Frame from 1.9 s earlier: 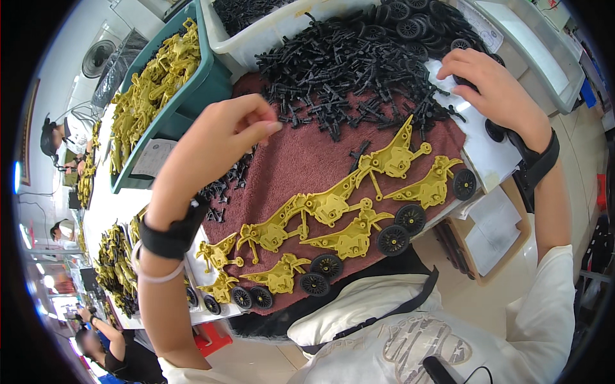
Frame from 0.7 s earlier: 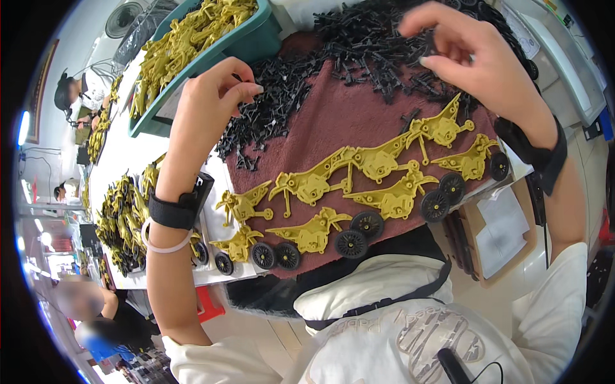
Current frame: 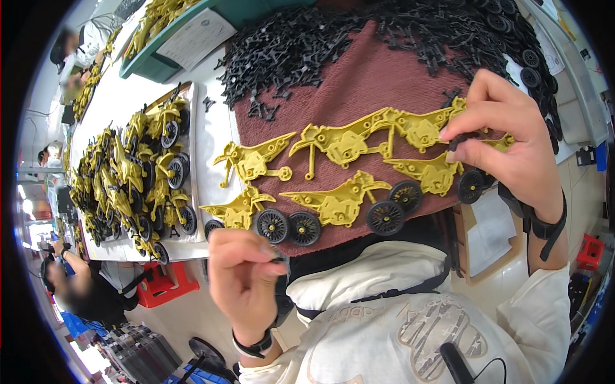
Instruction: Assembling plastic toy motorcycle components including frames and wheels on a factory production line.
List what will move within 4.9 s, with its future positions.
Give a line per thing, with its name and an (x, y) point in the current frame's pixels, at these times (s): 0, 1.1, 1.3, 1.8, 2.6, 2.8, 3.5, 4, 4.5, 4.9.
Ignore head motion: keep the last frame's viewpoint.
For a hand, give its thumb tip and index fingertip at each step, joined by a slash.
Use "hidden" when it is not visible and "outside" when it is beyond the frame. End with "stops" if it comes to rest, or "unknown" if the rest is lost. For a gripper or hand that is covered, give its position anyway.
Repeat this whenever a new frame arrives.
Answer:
yellow motorcycle frame half with two black wheels: (338, 205) (338, 205) (338, 205) (338, 205) (338, 205) (338, 205) (338, 205) (338, 205) (348, 204) (352, 203)
yellow motorcycle frame half: (343, 143) (343, 143) (343, 143) (343, 143) (343, 143) (343, 143) (343, 143) (326, 88) (390, 87) (376, 90)
black toy handlebar: hidden hidden (468, 23) (464, 84) (340, 172) (347, 170) (352, 166) (352, 166) (352, 166) (342, 171)
small black toy kickstand: (277, 260) (339, 286) (354, 272) (348, 232) (352, 229) (360, 227) (359, 242) stops
left hand: (284, 260)/(264, 253) (335, 283)/(340, 274) (354, 279)/(350, 276) (358, 235)/(339, 253) (358, 230)/(344, 259) (366, 229)/(350, 257) (349, 275)/(344, 260) (323, 248)/(320, 227) (345, 230)/(331, 196) (345, 222)/(335, 189)
right hand: (473, 151)/(458, 136) (373, 24)/(380, 14) (467, 24)/(473, 15) (437, 97)/(443, 82) (347, 172)/(379, 162) (365, 171)/(399, 159) (375, 128)/(387, 110) (342, 110)/(343, 85) (420, 79)/(365, 64) (372, 140)/(372, 128)

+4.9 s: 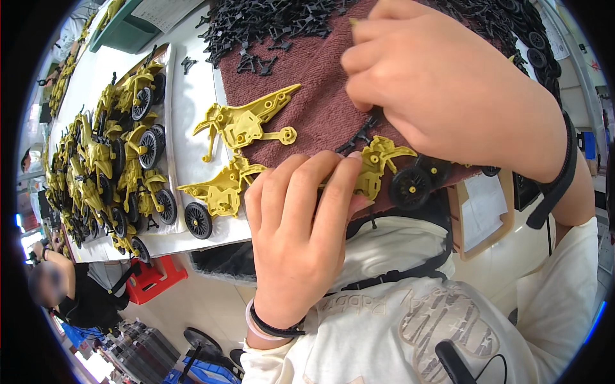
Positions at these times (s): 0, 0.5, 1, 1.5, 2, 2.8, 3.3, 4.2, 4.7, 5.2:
yellow motorcycle frame half with two black wheels: (369, 175) (376, 175) (368, 179) (377, 179) (376, 176) (368, 172) (353, 167) (365, 146) (357, 153) (357, 160)
yellow motorcycle frame half: (403, 41) (384, 41) (356, 43) hidden hidden (397, 27) (399, 213) (361, 176) (360, 180) (360, 183)
black toy handlebar: (359, 135) (358, 140) (355, 131) (378, 134) (377, 135) (368, 129) stops
left hand: (357, 198)/(347, 158) (362, 202)/(351, 163) (352, 199)/(342, 159) (358, 198)/(348, 143) (367, 198)/(354, 145) (350, 201)/(351, 153) (382, 253)/(350, 177) (339, 211)/(333, 154) (339, 213)/(333, 162) (338, 211)/(332, 167)
right hand: (391, 100)/(390, 87) (390, 122)/(369, 123) (327, 175)/(308, 142) (429, 124)/(412, 100) (443, 102)/(430, 77) (427, 44)/(390, 27) (457, 191)/(429, 211) (406, 171)/(384, 146) (409, 175)/(387, 147) (399, 173)/(386, 146)

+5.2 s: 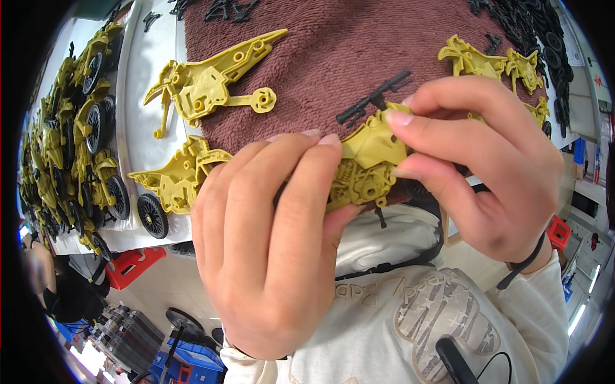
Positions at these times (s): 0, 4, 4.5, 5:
yellow motorcycle frame half with two black wheels: (361, 136) (357, 150) (361, 145) (373, 159)
yellow motorcycle frame half: (363, 168) (352, 157) (356, 153) (371, 166)
black toy handlebar: (375, 96) (362, 86) (366, 80) (380, 89)
small black toy kickstand: (381, 218) (372, 197) (377, 194) (390, 203)
left hand: (330, 201)/(325, 144) (321, 193)/(307, 146) (324, 189)/(310, 142) (337, 199)/(319, 153)

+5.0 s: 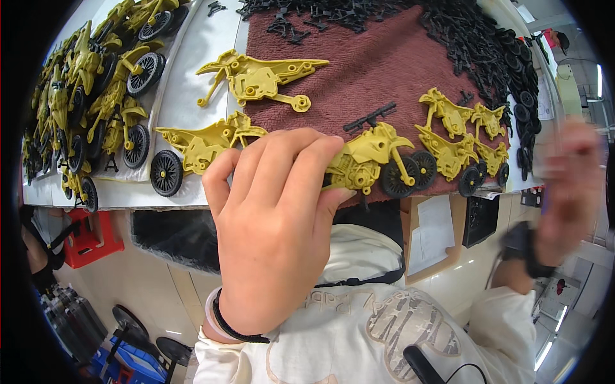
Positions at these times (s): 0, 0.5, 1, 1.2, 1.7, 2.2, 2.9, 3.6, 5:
yellow motorcycle frame half with two black wheels: (359, 161) (351, 166) (338, 173) (350, 181) (356, 207) (353, 221) (362, 206) (363, 224) (411, 244)
yellow motorcycle frame half: (357, 168) (348, 174) (334, 180) (345, 190) (358, 224) (356, 238) (363, 225) (362, 238) (414, 256)
black toy handlebar: (370, 117) (366, 116) (361, 123) (378, 141) (403, 189) (425, 203) (451, 190) (443, 234) hidden
small black toy kickstand: (365, 204) (362, 203) hidden hidden hidden hidden hidden hidden (359, 268)
left hand: (326, 193)/(322, 152) (324, 194)/(318, 151) (320, 201)/(312, 157) (328, 217)/(319, 170) (358, 256)/(321, 212) (375, 274)/(340, 206) (381, 268)/(345, 191) (395, 270)/(331, 197) (374, 258)/(377, 234)
right hand: (505, 185)/(501, 150) (381, 181)/(363, 145) (366, 176)/(371, 142) (362, 196)/(432, 114) (383, 252)/(399, 149) (423, 275)/(404, 173) (447, 257)/(418, 173) (393, 277)/(411, 208) (365, 272)/(398, 227)

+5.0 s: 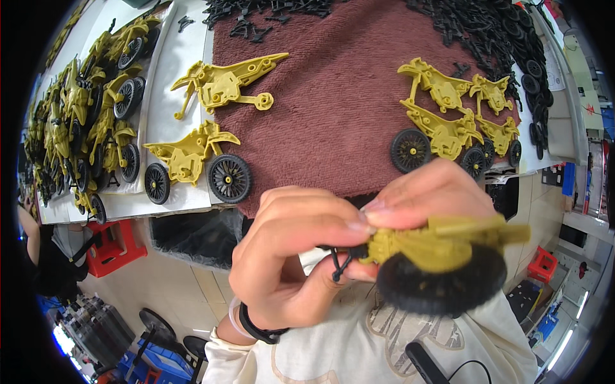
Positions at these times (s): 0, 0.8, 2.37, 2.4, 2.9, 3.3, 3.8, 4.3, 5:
yellow motorcycle frame half with two black wheels: (408, 235) (397, 220) hidden hidden (66, 84) (66, 84) hidden hidden hidden
yellow motorcycle frame half: (411, 249) (402, 233) hidden hidden (66, 90) (66, 90) hidden hidden hidden
left hand: (360, 252)/(356, 226) (346, 220)/(342, 204) unknown
right hand: (352, 266)/(380, 219) (361, 244)/(373, 193) (364, 259)/(365, 168) (365, 260)/(363, 172) (361, 259)/(351, 216) (359, 261)/(350, 237) (378, 265)/(374, 241) (424, 235)/(416, 233) (392, 264)/(387, 265)

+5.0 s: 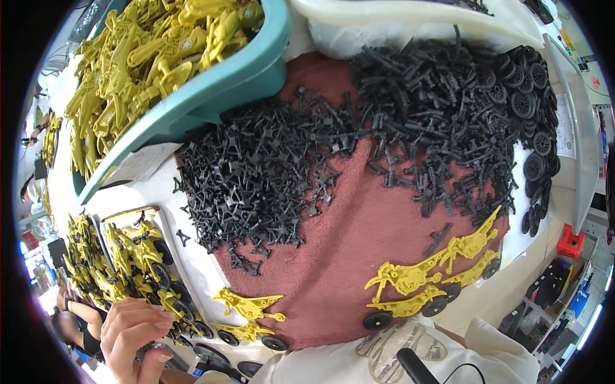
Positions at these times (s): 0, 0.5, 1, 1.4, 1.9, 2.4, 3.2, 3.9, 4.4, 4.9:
yellow motorcycle frame half with two black wheels: (246, 332) (246, 332) (246, 332) (246, 329) (292, 337) (303, 326) (300, 332) stops
left hand: (162, 345)/(162, 322) (186, 365)/(183, 348) (236, 349)/(219, 331) (255, 338)/(237, 321) (293, 347)/(283, 332) (307, 331)/(296, 312) (236, 259)/(232, 246) (240, 254)/(232, 246) (245, 331)/(237, 319) (254, 333)/(246, 322)
right hand: (408, 300)/(406, 300) (407, 302)/(406, 300) (412, 296)/(413, 290) (426, 296)/(428, 287) (429, 362)/(415, 345) (524, 249)/(519, 232) (515, 138)/(523, 122) (523, 143)/(522, 126) (499, 180)/(493, 160) (255, 241)/(250, 225)

